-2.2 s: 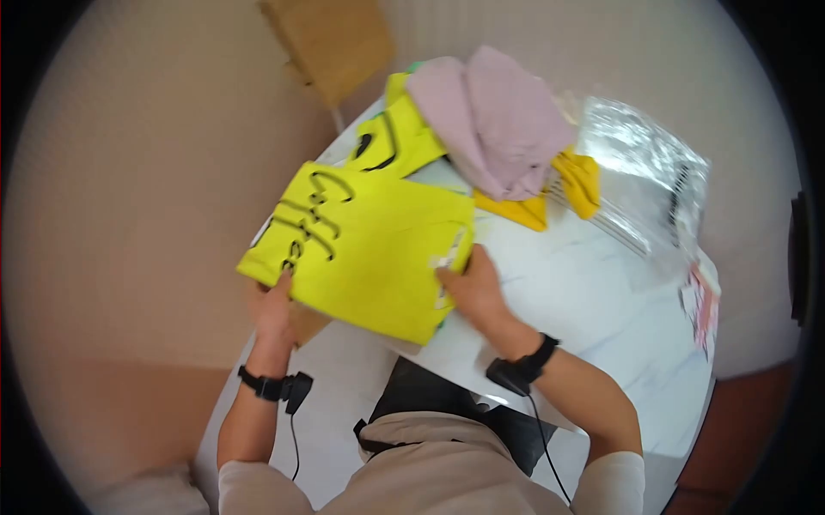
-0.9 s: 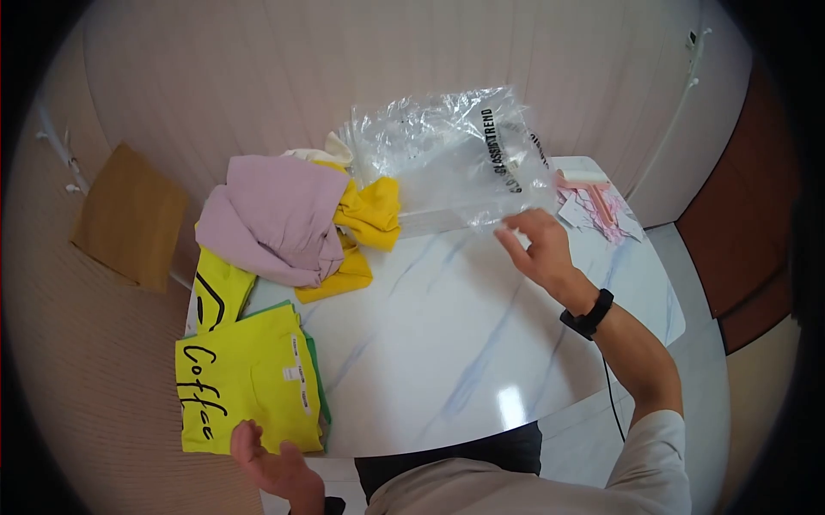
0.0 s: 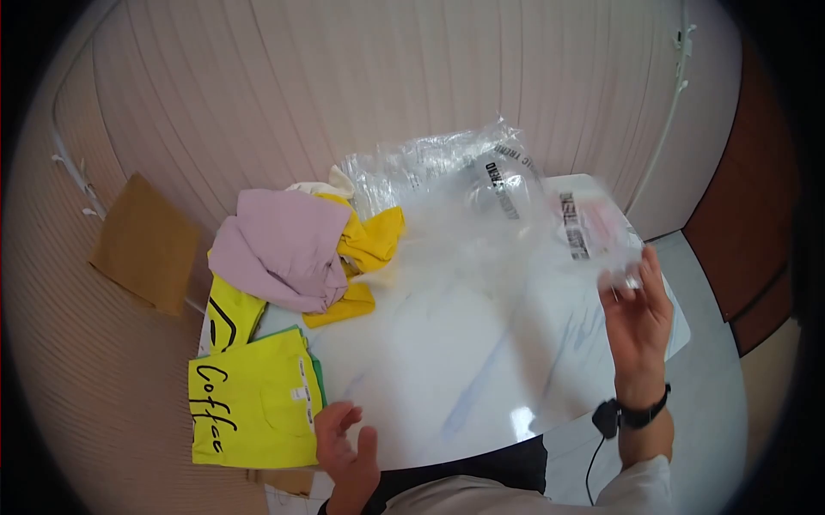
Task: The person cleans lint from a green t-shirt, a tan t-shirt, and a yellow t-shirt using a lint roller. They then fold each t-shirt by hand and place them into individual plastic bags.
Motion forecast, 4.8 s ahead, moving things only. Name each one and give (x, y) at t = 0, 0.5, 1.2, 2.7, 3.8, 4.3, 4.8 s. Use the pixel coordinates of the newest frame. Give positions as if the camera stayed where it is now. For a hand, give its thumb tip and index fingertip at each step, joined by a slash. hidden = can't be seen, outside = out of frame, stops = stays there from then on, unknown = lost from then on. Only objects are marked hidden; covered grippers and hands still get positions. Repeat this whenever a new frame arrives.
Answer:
clear "Classic Trend" plastic bag: (516, 238) (494, 383) (427, 296) (413, 327) (423, 323) (415, 324) (417, 320)
left hand: (369, 430)/(343, 405) (382, 390)/(400, 387) (352, 404)/(355, 403) (436, 417)/(432, 416) (441, 409)/(439, 407) (431, 414)/(428, 416) (437, 410)/(435, 410)
right hand: (645, 264)/(642, 246) (619, 363)/(623, 364) (570, 300)/(572, 281) (465, 402)/(462, 396) (362, 437)/(363, 428) (250, 363)/(247, 344) (252, 361)/(245, 347)

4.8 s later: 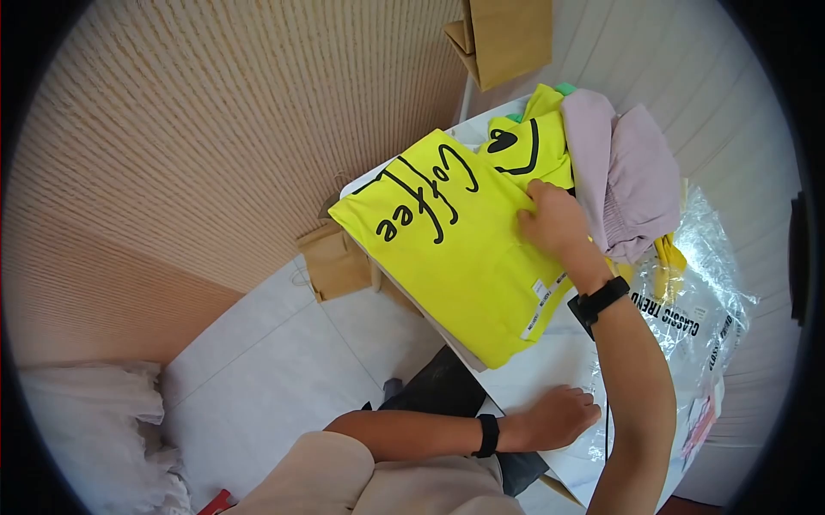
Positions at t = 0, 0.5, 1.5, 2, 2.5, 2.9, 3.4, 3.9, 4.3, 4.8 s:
neon yellow "Coffee" t-shirt: (454, 242) (443, 248) (441, 241) (440, 239) (562, 254) (716, 405) (626, 475) (641, 431) (646, 400) (649, 376)
clear "Classic Trend" plastic bag: (657, 360) (643, 366) (642, 366) (648, 371) (651, 376) (649, 357) (670, 373) (670, 401) (669, 414) (659, 409)
left hand: (590, 421)/(586, 418) (595, 416)/(607, 404) (582, 437)/(593, 425) (586, 431)/(596, 423) (586, 417)/(586, 415) (636, 397)/(639, 387) (663, 408)/(659, 399) (646, 473)/(656, 465) (634, 512)/(653, 510) (634, 507)/(647, 498)
right hand: (525, 215)/(532, 198) (474, 276)/(468, 258) (435, 304)/(454, 279) (446, 268)/(449, 257) (582, 258)/(591, 252) (716, 457)/(721, 450) outside/(624, 510) (614, 477)/(622, 470) (632, 449)/(642, 438) (638, 414)/(655, 401)

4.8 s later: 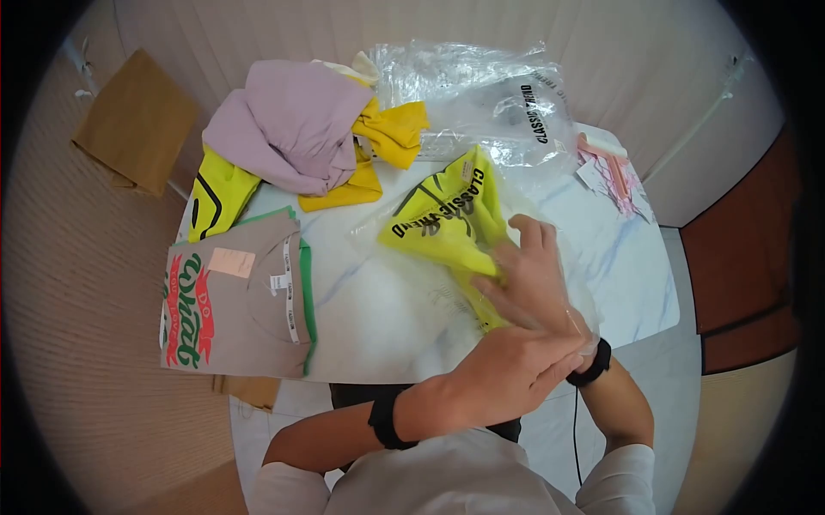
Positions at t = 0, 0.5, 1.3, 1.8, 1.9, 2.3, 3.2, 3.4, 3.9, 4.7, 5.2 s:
neon yellow "Coffee" t-shirt: (458, 232) (439, 278) (430, 287) (431, 289) (432, 293) (453, 299) (457, 286) (462, 285) (500, 288) (615, 287) (618, 282)
clear "Classic Trend" plastic bag: (474, 257) (441, 282) (427, 295) (449, 295) (457, 293) (478, 302) (481, 290) (487, 287) (525, 286) (617, 287) (619, 282)
left hand: (578, 362)/(588, 338) (555, 386)/(557, 357) (554, 389)/(576, 350) (517, 347)/(514, 310) (550, 403)/(554, 353) (529, 452)/(534, 437) (494, 412)/(491, 413) (468, 364)/(468, 296) (480, 382)/(483, 314) (546, 396)/(563, 350) (511, 404)/(525, 351)
right hand: (488, 271)/(491, 242) (505, 296)/(507, 272) (469, 353)/(428, 336) (521, 284)/(519, 252) (517, 281)/(512, 252) (523, 346)/(517, 298) (560, 323)/(547, 303) (578, 286)/(565, 291) (575, 290)/(568, 286) (636, 282)/(657, 262) (631, 292)/(646, 267)

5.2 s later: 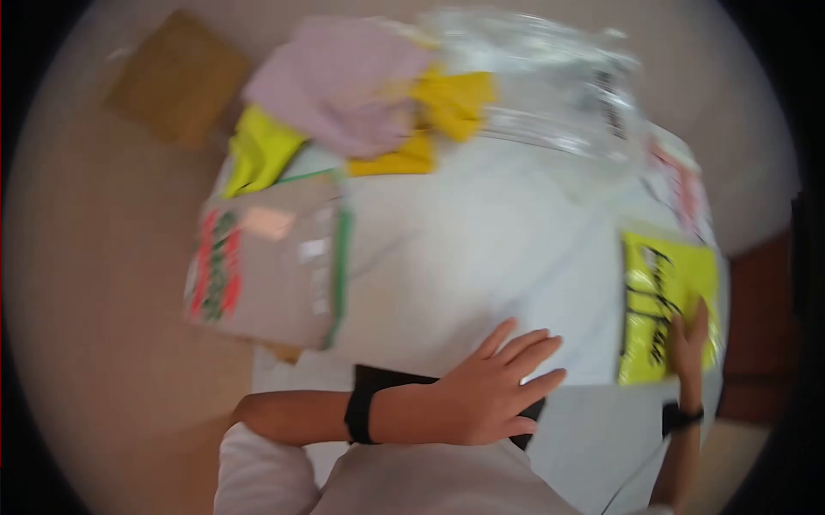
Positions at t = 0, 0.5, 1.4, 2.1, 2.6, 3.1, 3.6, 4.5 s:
tan printed t-shirt: (264, 261) (264, 261) (260, 269) (245, 285) (242, 288) (235, 282) (245, 254) (493, 273)
left hand: (529, 426)/(559, 371) (277, 317)/(235, 279) (225, 311)/(213, 306) (232, 315)/(219, 306) (225, 320)/(224, 304) (220, 306)/(217, 292) (209, 289)/(158, 266) (345, 174)/(343, 173)
right hand: (677, 320)/(697, 296) (538, 336)/(532, 306) (287, 202)/(291, 187) (255, 249)/(239, 237) (267, 327)/(229, 308) (243, 291)/(243, 278) (260, 280)/(261, 261) (539, 326)/(543, 314)

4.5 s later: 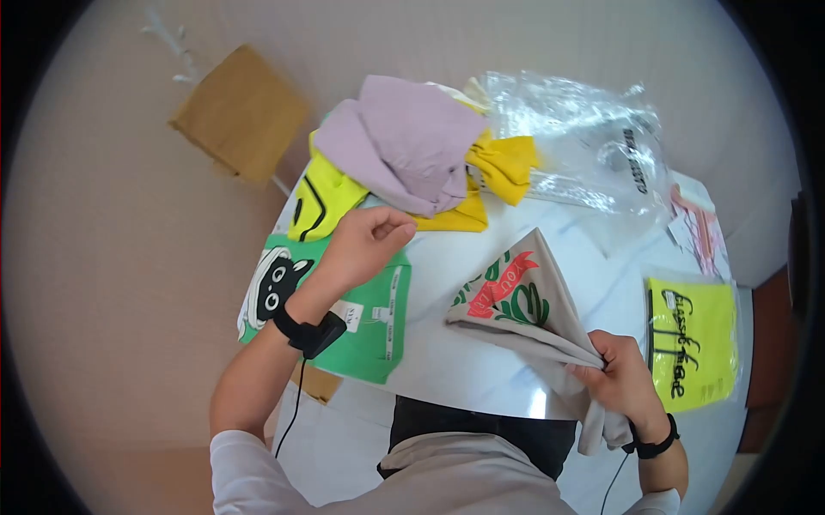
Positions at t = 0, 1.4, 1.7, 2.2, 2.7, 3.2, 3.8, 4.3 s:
tan printed t-shirt: (535, 322) (573, 331) (572, 331) (581, 338) (588, 338) (586, 337) (557, 341) (504, 370)
clear "Classic Trend" plastic bag: (593, 154) (607, 129) (511, 43) (407, 185) (457, 256) (450, 256) (449, 262) (460, 262)
left hand: (414, 230)/(411, 229) (610, 115)/(609, 112) (444, 34)/(453, 44) (329, 164)/(318, 158) (490, 354)/(496, 330) (479, 356)/(479, 349) (474, 326)/(471, 321) (462, 289)/(460, 293)
right hand: (573, 367)/(576, 357) (580, 393)/(580, 377) (578, 394)/(582, 376) (593, 379)/(593, 364) (601, 372)/(600, 357) (600, 372)/(598, 356) (565, 409)/(568, 392) (538, 436)/(534, 408)

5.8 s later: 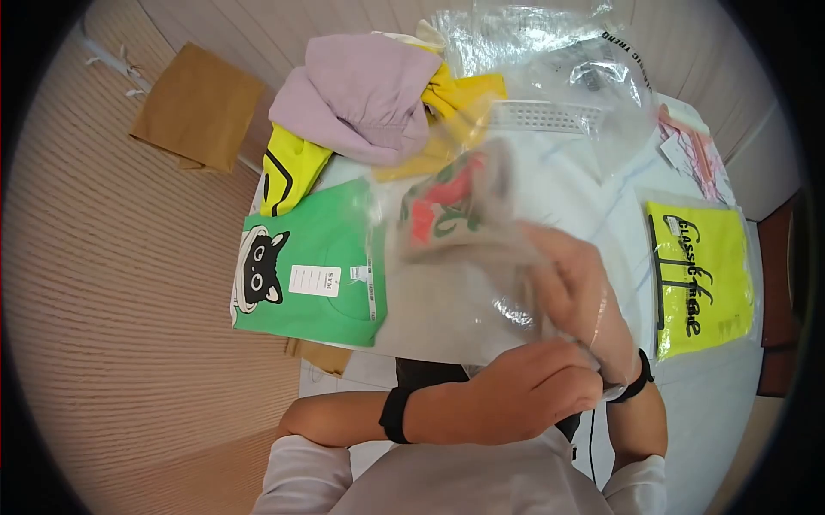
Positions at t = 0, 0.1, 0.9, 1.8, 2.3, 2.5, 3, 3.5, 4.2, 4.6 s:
tan printed t-shirt: (464, 251) (470, 250) (464, 266) (489, 267) (492, 267) (492, 268) (466, 284) (501, 275) (522, 276) (530, 278)
clear "Classic Trend" plastic bag: (477, 257) (483, 256) (473, 276) (494, 278) (489, 281) (489, 283) (469, 297) (511, 289) (534, 292) (542, 291)
left hand: (585, 401)/(589, 391) (589, 400)/(592, 392) (620, 371)/(616, 364) (602, 389)/(628, 350) (600, 388)/(633, 342) (599, 400)/(631, 361) (594, 396)/(624, 368) (593, 387)/(618, 355) (590, 392)/(614, 343) (492, 322)/(493, 264)
right hand: (535, 267)/(516, 231) (537, 248)/(522, 211) (493, 319)/(488, 294) (497, 352)/(488, 293) (456, 326)/(439, 288) (457, 306)/(451, 274) (447, 343)/(421, 302) (555, 319)/(546, 279) (579, 304)/(600, 263) (603, 281)/(618, 261)

